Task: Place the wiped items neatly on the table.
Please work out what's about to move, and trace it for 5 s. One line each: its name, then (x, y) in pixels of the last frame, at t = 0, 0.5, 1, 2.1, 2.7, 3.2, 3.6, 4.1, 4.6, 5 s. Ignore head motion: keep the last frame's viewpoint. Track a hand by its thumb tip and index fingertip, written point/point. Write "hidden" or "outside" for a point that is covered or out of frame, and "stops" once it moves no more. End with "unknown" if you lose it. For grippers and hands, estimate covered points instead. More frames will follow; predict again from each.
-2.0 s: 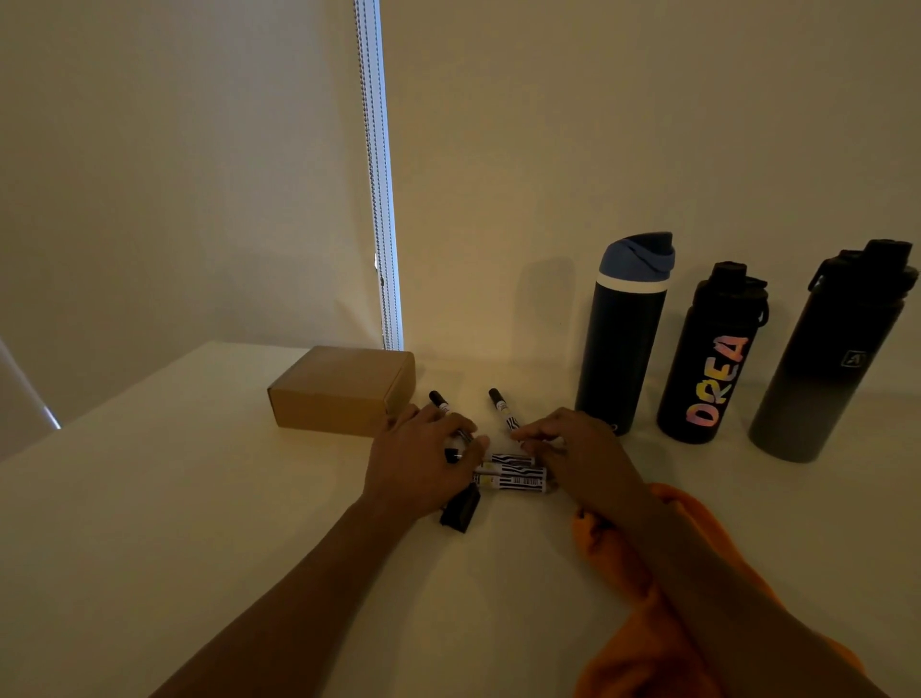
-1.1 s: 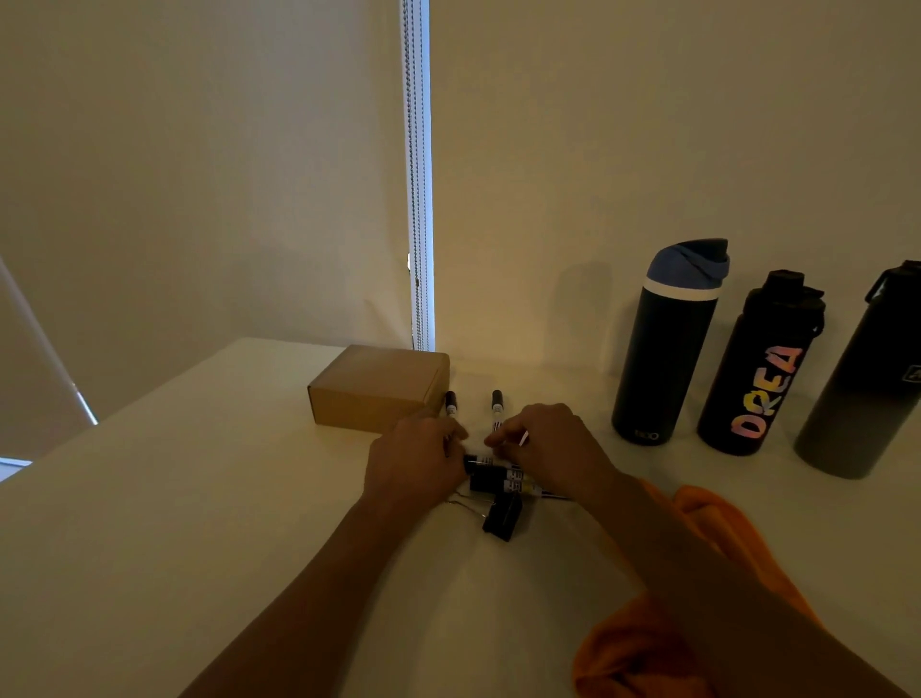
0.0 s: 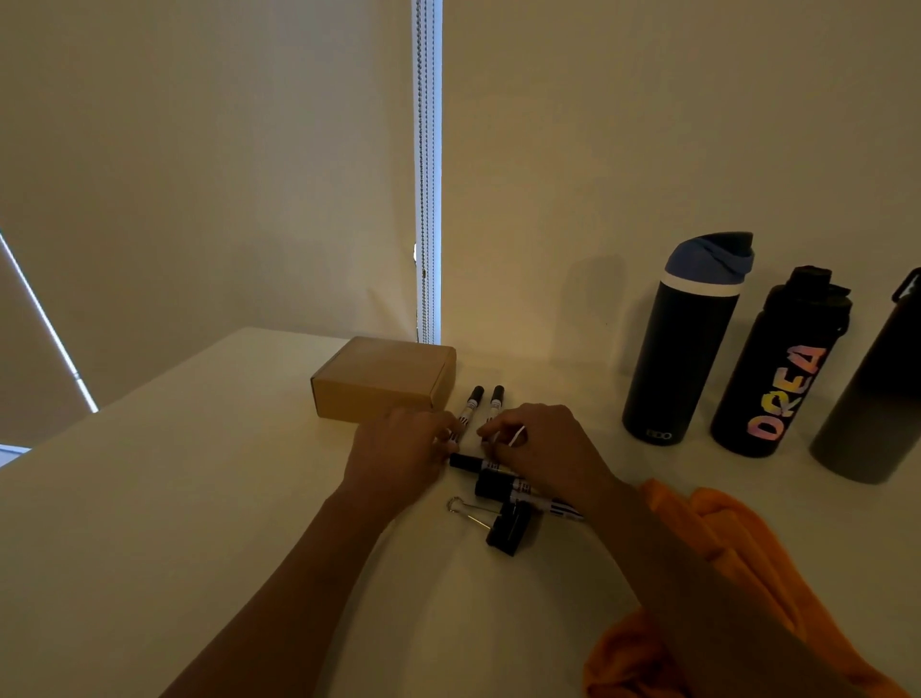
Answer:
black-capped striped marker: (520, 485) (520, 485) (520, 485) (520, 485) (520, 485) (520, 485) (520, 485) (520, 485) (553, 497) (551, 494)
black-capped striped marker: (497, 466) (497, 466) (497, 466) (497, 466) (497, 466) (497, 466) (497, 466) (497, 466) (560, 472) (577, 461)
left hand: (456, 433)/(463, 415) (460, 433)/(469, 413) (459, 435)/(466, 421) (454, 422)/(457, 410) (457, 424)/(458, 411) (458, 422)/(457, 411) (450, 426)/(450, 414) (465, 428)/(456, 425) (521, 474)/(518, 466) (505, 466)/(522, 464)
right hand: (485, 446)/(480, 429) (484, 450)/(477, 427) (479, 449)/(477, 426) (475, 444)/(471, 426) (474, 442)/(470, 419) (474, 442)/(471, 420) (483, 441)/(480, 422) (536, 465)/(531, 456) (604, 475)/(596, 467) (621, 469)/(616, 462)

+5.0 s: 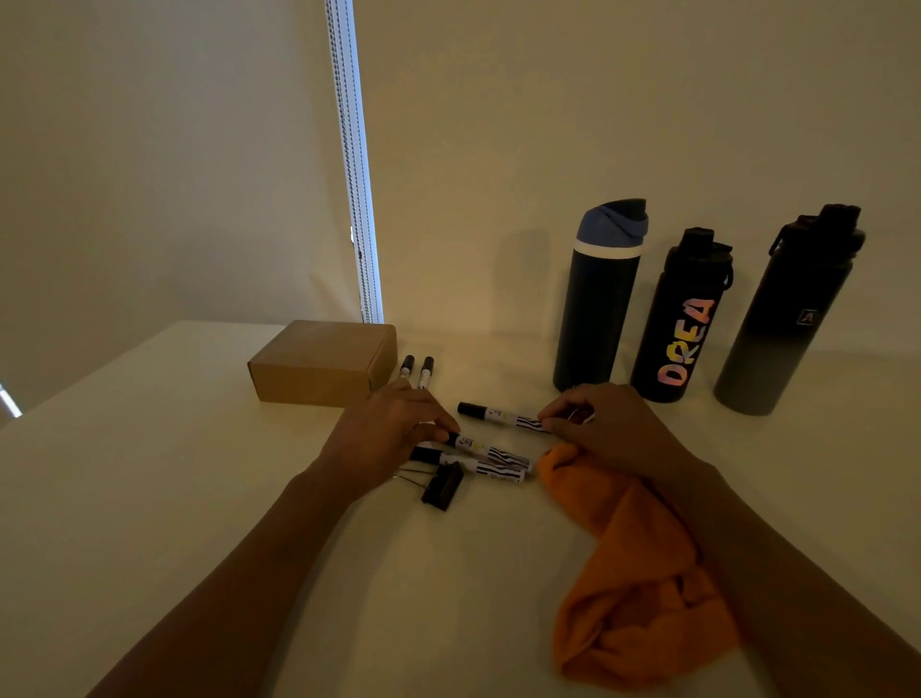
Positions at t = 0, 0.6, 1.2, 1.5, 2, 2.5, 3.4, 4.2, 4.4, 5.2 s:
black-capped striped marker: (482, 449) (479, 452) (466, 426) (458, 416) (452, 411) (453, 412) (440, 390) stops
black-capped striped marker: (508, 419) (504, 409) (500, 406) (496, 406) (487, 409) (489, 408) (472, 390) (463, 388) stops
left hand: (441, 429)/(457, 426) (457, 427)/(475, 422) (485, 444)/(482, 427) (469, 436)/(470, 414) (462, 441)/(466, 425) (468, 441)/(470, 421) (446, 417)/(451, 400) stops
right hand: (546, 422)/(542, 416) (537, 423)/(529, 413) (523, 422)/(518, 412) (522, 434)/(509, 412) (501, 436)/(490, 410) (504, 439)/(488, 406) (474, 418)/(467, 399) (462, 419)/(459, 400) stops

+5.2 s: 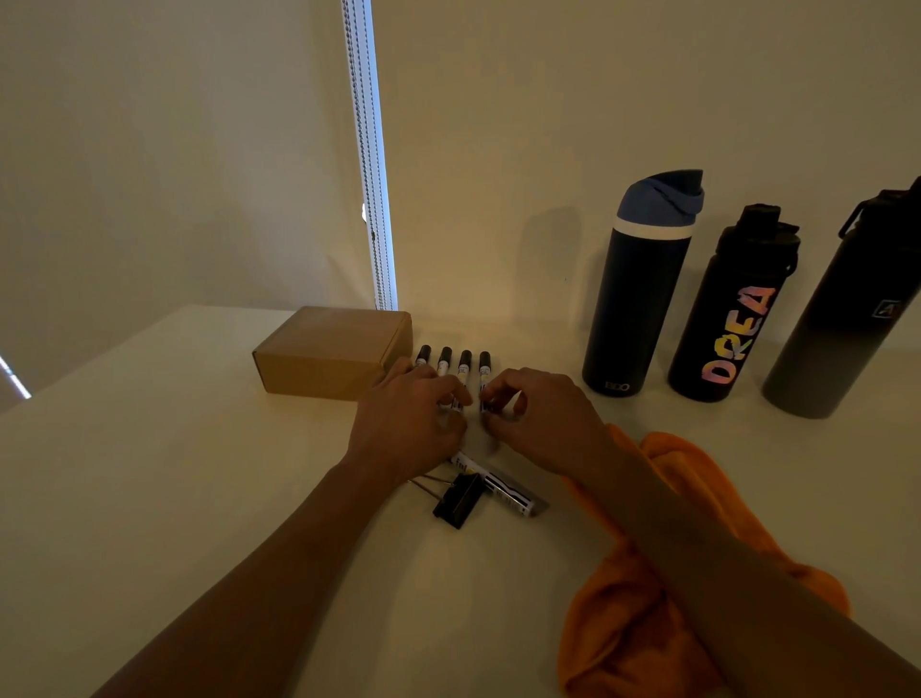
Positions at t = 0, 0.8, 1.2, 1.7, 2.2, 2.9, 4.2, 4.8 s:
black-capped striped marker: (488, 478) (488, 478) (488, 478) (488, 478) (488, 478) (482, 476) (530, 474) (510, 407)
left hand: (463, 411)/(465, 392) (462, 410)/(465, 393) (464, 409)/(466, 391) (464, 409)/(465, 391) (458, 400)/(458, 386) (411, 394)/(422, 380) (373, 391)/(367, 361) (376, 384)/(368, 360)
right hand: (482, 415)/(481, 393) (483, 416)/(482, 394) (482, 414)/(481, 393) (481, 413)/(482, 394) (483, 411)/(485, 392) (505, 476)/(496, 455) (543, 531)/(531, 489) (508, 445)/(507, 418)

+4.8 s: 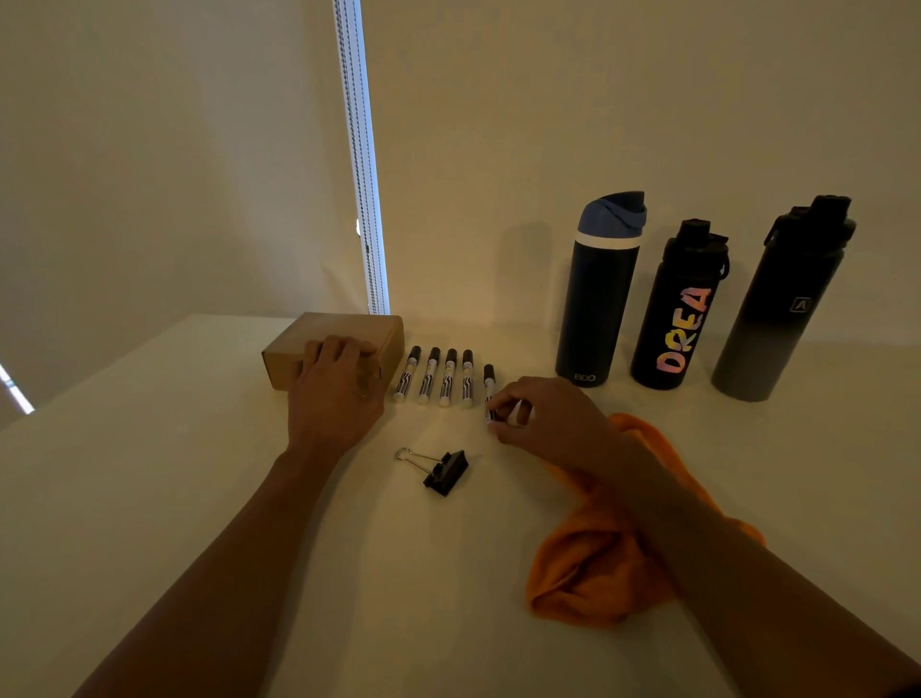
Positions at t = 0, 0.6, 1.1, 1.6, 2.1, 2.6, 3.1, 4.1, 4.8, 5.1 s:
black-capped striped marker: (491, 394) (487, 377) stops
black binder clip: (445, 472) (445, 472) (445, 472) (445, 472) (447, 463) (520, 387) (517, 388) hidden hidden hidden
right hand: (489, 427)/(488, 404) (485, 404)/(483, 384) (486, 404)/(485, 381) (473, 440)/(459, 420) (468, 461)/(455, 438) (528, 393)/(526, 379) (525, 390)/(524, 375) (487, 394)/(481, 385) stops

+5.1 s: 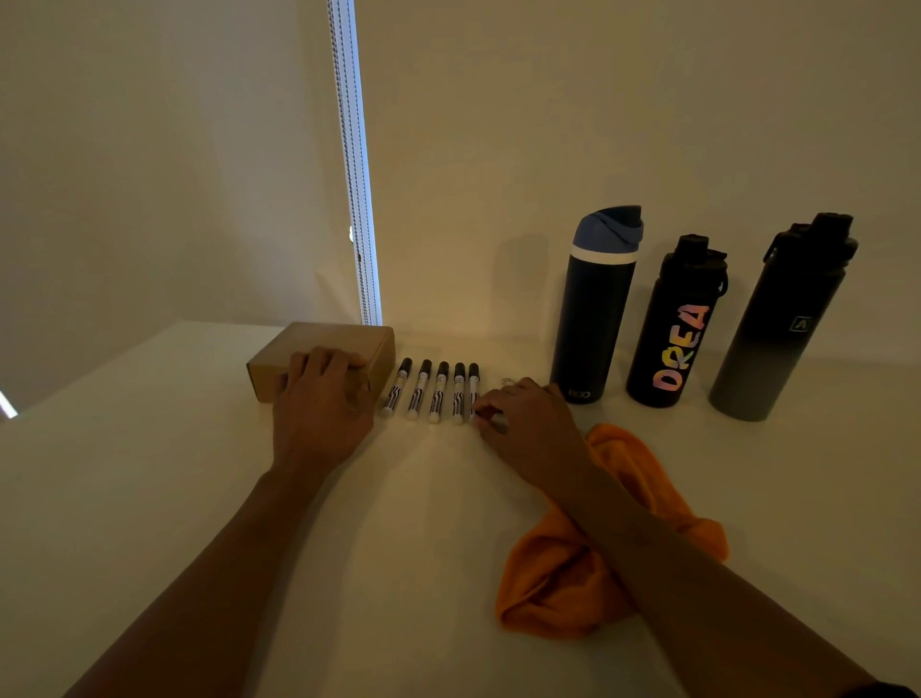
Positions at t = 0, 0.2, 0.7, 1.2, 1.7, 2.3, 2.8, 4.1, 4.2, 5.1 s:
black-capped striped marker: (473, 393) (476, 393) (477, 392) (478, 392) (492, 396) stops
orange cloth: (584, 541) (584, 541) (584, 541) (584, 541) (584, 541) (628, 554) (637, 535) (622, 524) (625, 530) (651, 472)
left hand: (360, 389)/(356, 369) (362, 390)/(355, 369) (361, 388)/(355, 368) (361, 388)/(356, 369) (418, 411)/(418, 387) (537, 450)/(524, 444) (488, 400)/(489, 392) (500, 519)/(528, 500) (508, 525)/(527, 499) (515, 385)/(500, 383)
right hand: (476, 415)/(477, 400) (476, 417)/(479, 398) (475, 419)/(480, 399) (477, 417)/(483, 398) (546, 428)/(541, 417) (622, 477)/(641, 490) (628, 434)/(631, 430) (616, 480)/(621, 457) (622, 511)/(627, 484) (681, 433)/(672, 436)

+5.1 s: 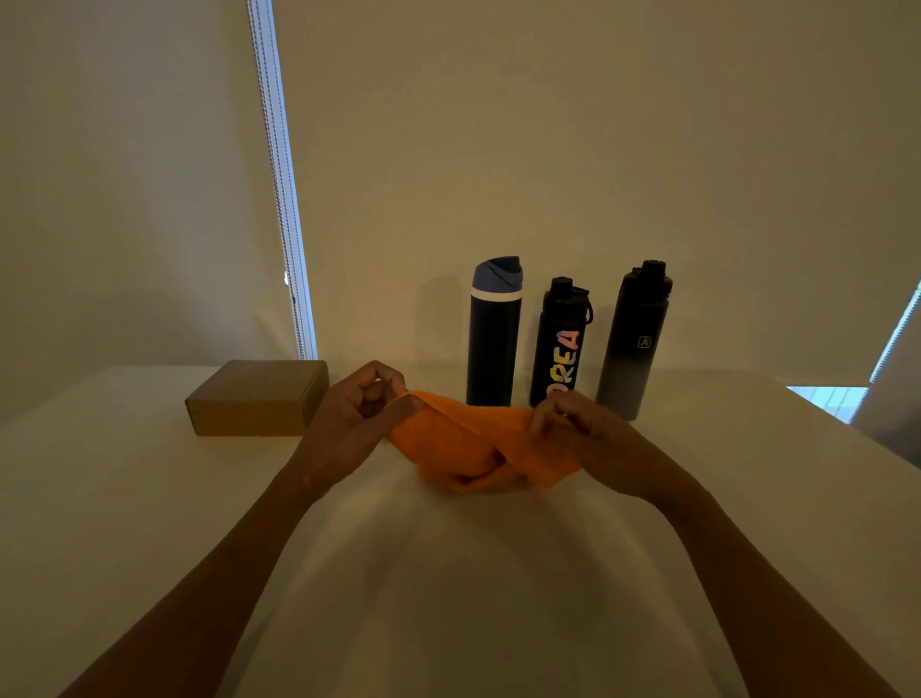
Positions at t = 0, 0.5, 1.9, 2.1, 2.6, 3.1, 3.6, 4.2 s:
orange cloth: (482, 440) (482, 445) (500, 349) (509, 262) (502, 535) (492, 535) stops
left hand: (416, 398)/(406, 398) (421, 393)/(392, 423) (365, 181)/(359, 178) (350, 102)/(349, 101) (342, 427)/(356, 433) (398, 452)/(391, 458) (414, 467)/(410, 457) (394, 450)/(386, 446)
right hand: (544, 427)/(537, 430) (547, 420)/(546, 425) (646, 193)/(642, 197) (685, 124)/(677, 126) (633, 435)/(623, 443) (590, 471)/(588, 469) (581, 487)/(603, 476) (574, 467)/(576, 454)

